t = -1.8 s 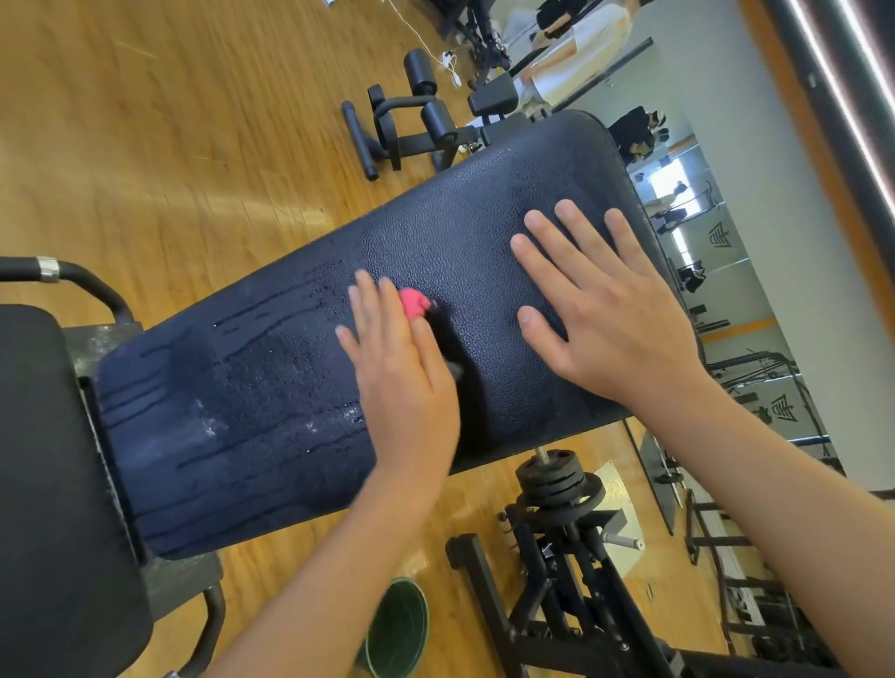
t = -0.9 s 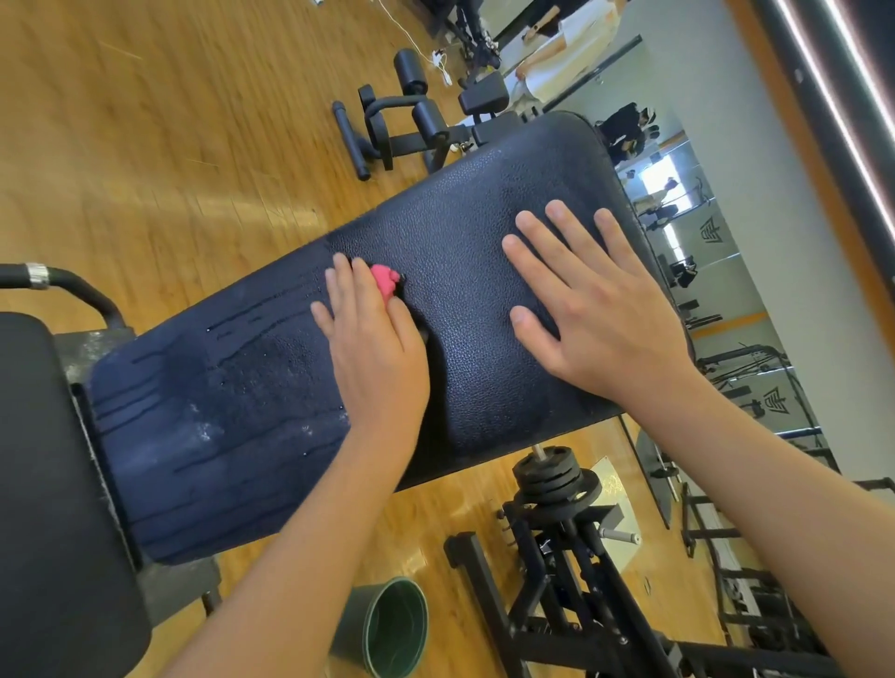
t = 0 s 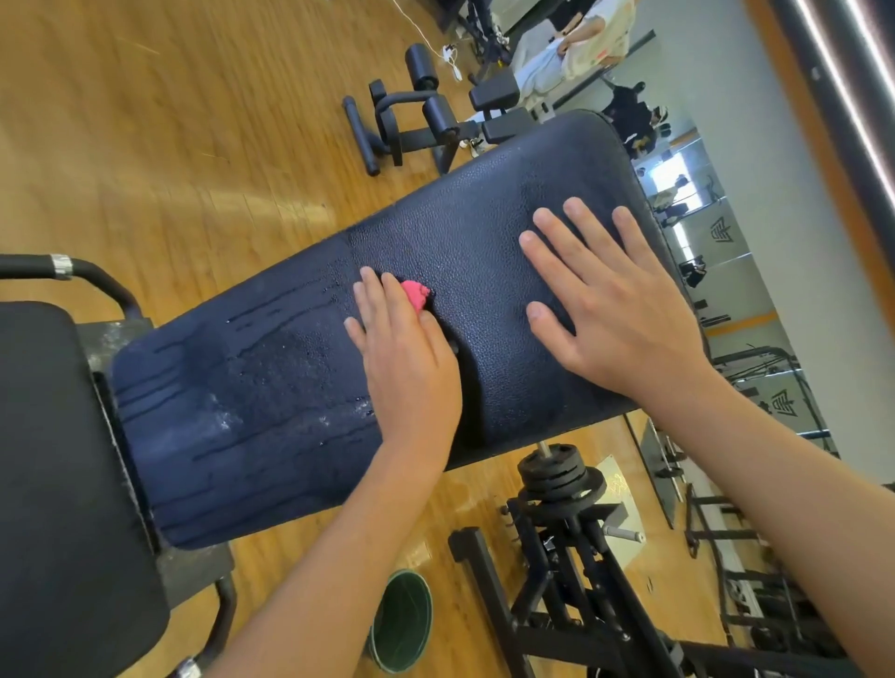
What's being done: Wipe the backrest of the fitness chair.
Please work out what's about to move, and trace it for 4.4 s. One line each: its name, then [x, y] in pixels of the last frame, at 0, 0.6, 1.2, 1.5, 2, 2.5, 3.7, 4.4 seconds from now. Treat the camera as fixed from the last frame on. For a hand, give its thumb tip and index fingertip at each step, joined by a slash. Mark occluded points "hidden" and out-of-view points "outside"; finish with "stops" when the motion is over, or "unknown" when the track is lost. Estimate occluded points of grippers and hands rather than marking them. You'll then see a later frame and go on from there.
pink and black cleaning cloth: [415, 296] [422, 295] [429, 305] [454, 360] [448, 352] [470, 395] [368, 278] [353, 238]
left hand: [406, 309]/[371, 270] [411, 317]/[382, 270] [419, 325]/[390, 280] [441, 379]/[416, 329] [438, 369]/[413, 322] [456, 411]/[434, 360] [360, 296]/[337, 257] [339, 247]/[315, 212]

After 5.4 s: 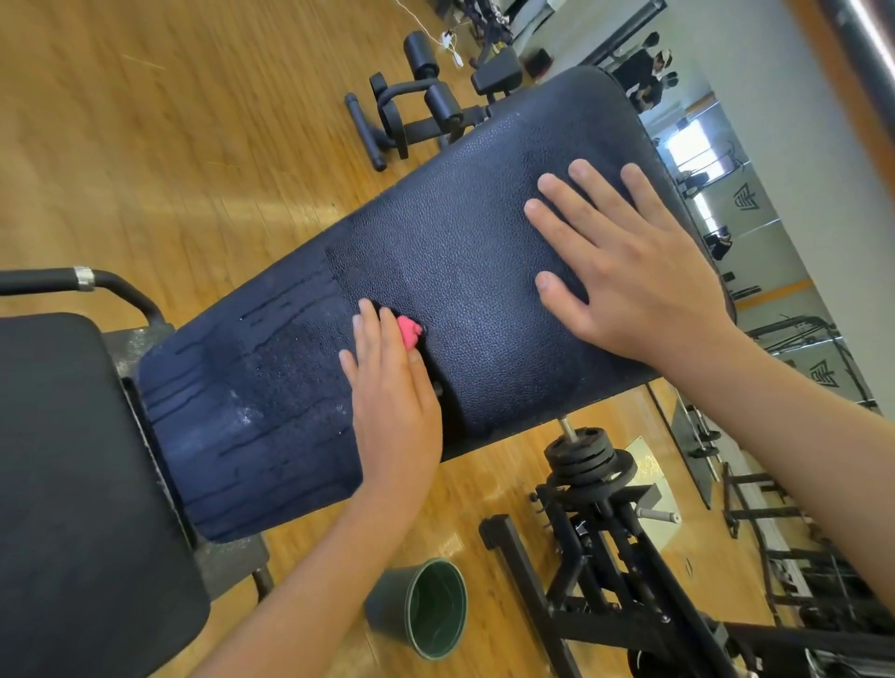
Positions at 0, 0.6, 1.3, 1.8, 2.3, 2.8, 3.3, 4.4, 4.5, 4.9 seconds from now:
pink and black cleaning cloth: [408, 331] [416, 328] [434, 350] [440, 352] [414, 346] [313, 219] [334, 251] [347, 267] [347, 264] [363, 301]
left hand: [397, 348]/[374, 305] [408, 350]/[383, 311] [437, 365]/[401, 323] [433, 367]/[408, 324] [401, 353]/[383, 311] [301, 224]/[308, 215] [331, 273]/[305, 227] [336, 278]/[314, 242] [335, 274]/[315, 240] [358, 322]/[339, 283]
right hand: [548, 260]/[547, 191] [547, 261]/[546, 192] [549, 262]/[547, 193] [488, 289]/[474, 242] [453, 319]/[437, 268] [446, 326]/[433, 267] stops

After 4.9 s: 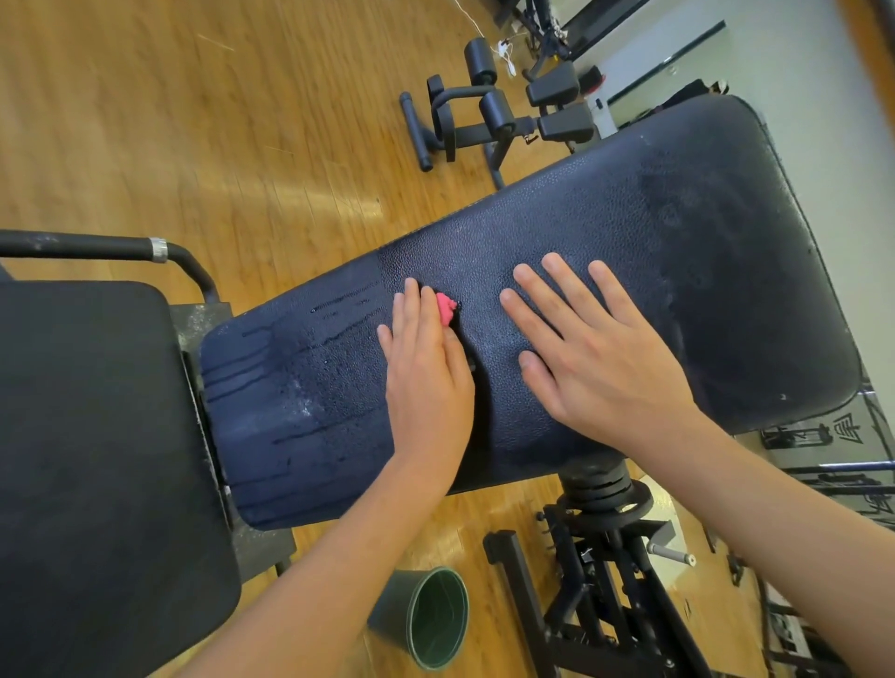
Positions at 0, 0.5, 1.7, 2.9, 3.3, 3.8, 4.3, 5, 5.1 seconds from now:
pink and black cleaning cloth: [445, 309] [451, 325] [478, 406] [411, 281] [412, 255] [429, 335] [433, 342] [448, 374] [454, 385]
left hand: [439, 330]/[422, 287] [454, 328]/[438, 285] [477, 417]/[464, 372] [408, 298]/[387, 258] [404, 263]/[385, 230] [421, 348]/[404, 309] [426, 362]/[408, 320] [444, 391]/[423, 349] [450, 403]/[429, 360]

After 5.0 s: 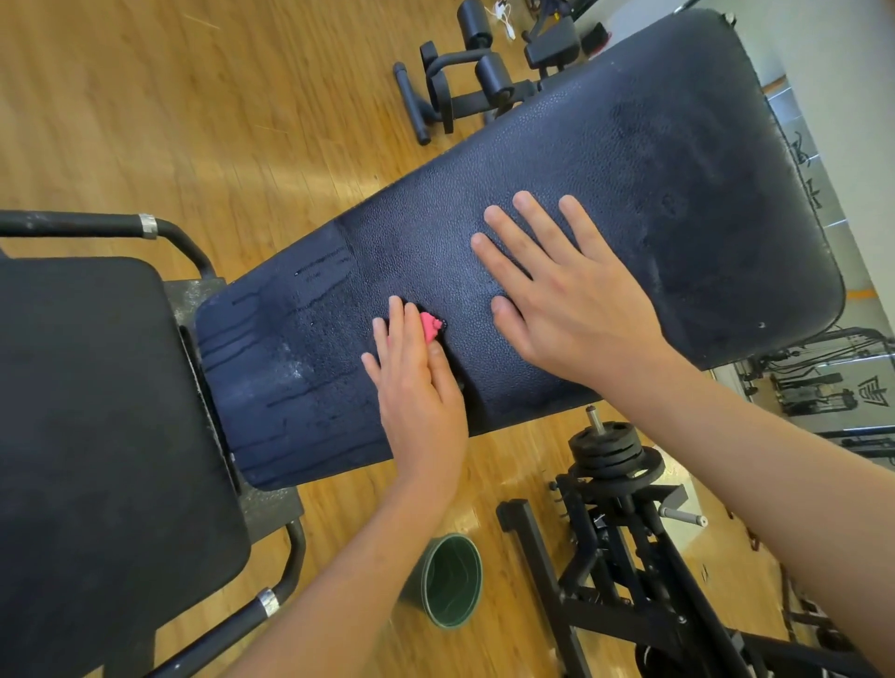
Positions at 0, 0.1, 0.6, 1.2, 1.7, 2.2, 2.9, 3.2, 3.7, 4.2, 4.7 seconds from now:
pink and black cleaning cloth: [429, 327] [436, 337] [443, 376] [353, 202] [354, 212] [374, 251] [387, 293] [381, 284] [392, 310] [406, 346] [391, 307]
left hand: [425, 344]/[404, 304] [432, 355]/[410, 315] [434, 387]/[417, 346] [343, 209]/[336, 183] [356, 227]/[340, 187] [364, 256]/[346, 221] [377, 298]/[356, 261] [376, 301]/[355, 265] [385, 325]/[362, 287] [401, 365]/[377, 323] [382, 322]/[357, 282]

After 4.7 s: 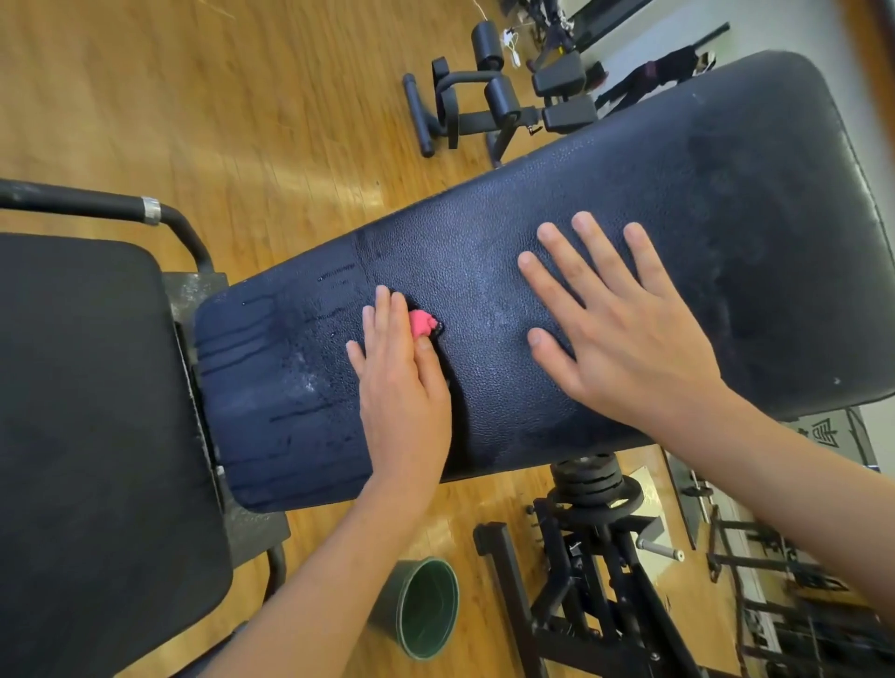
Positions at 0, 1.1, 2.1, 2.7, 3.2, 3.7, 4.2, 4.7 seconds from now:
pink and black cleaning cloth: [422, 324] [361, 247] [366, 238] [380, 284] [412, 370] [407, 366] [423, 423] [426, 420]
left hand: [412, 340]/[387, 294] [350, 258]/[333, 219] [357, 252]/[342, 221] [369, 299]/[344, 258] [403, 383]/[380, 337] [404, 375]/[381, 328] [421, 430]/[394, 381] [420, 427]/[397, 378]
right hand: [541, 319]/[541, 245] [537, 320]/[537, 245] [536, 318]/[536, 244] [534, 317]/[536, 244] [534, 315]/[536, 244] [532, 315]/[533, 243] [532, 316]/[533, 244] [445, 320]/[427, 262]

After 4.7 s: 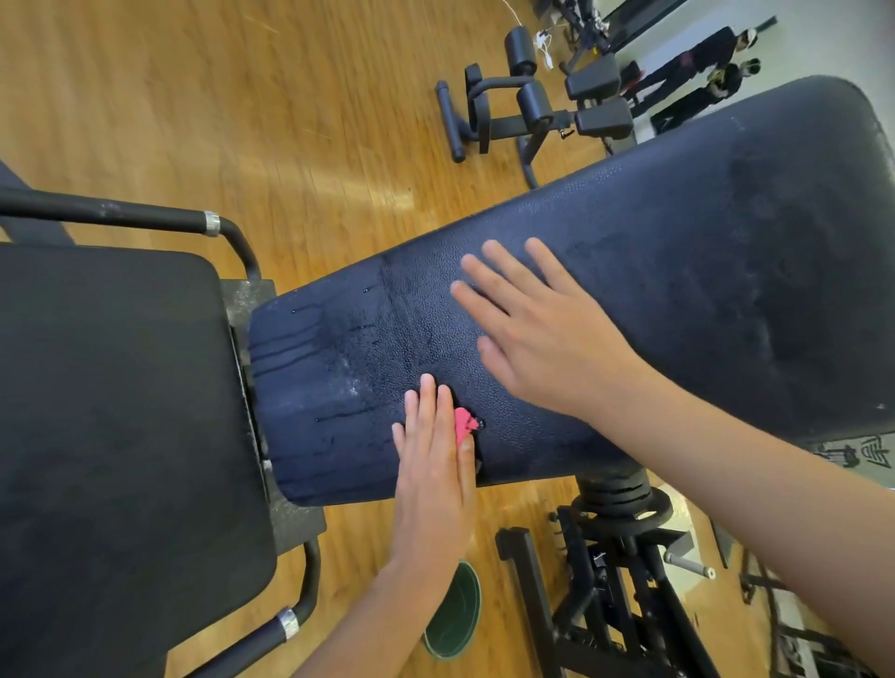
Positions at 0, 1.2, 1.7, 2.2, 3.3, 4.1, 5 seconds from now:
pink and black cleaning cloth: [464, 425] [393, 279] [395, 247] [407, 297] [418, 340] [431, 396] [396, 330]
left hand: [459, 431]/[438, 384] [389, 288]/[365, 253] [389, 256]/[367, 226] [398, 300]/[374, 268] [417, 350]/[395, 310] [431, 407]/[415, 361] [388, 328]/[369, 288]
right hand: [485, 331]/[468, 276] [475, 323]/[456, 265] [472, 324]/[453, 265] [468, 323]/[449, 264] [469, 321]/[451, 263] [468, 320]/[449, 263] [457, 326]/[447, 261]

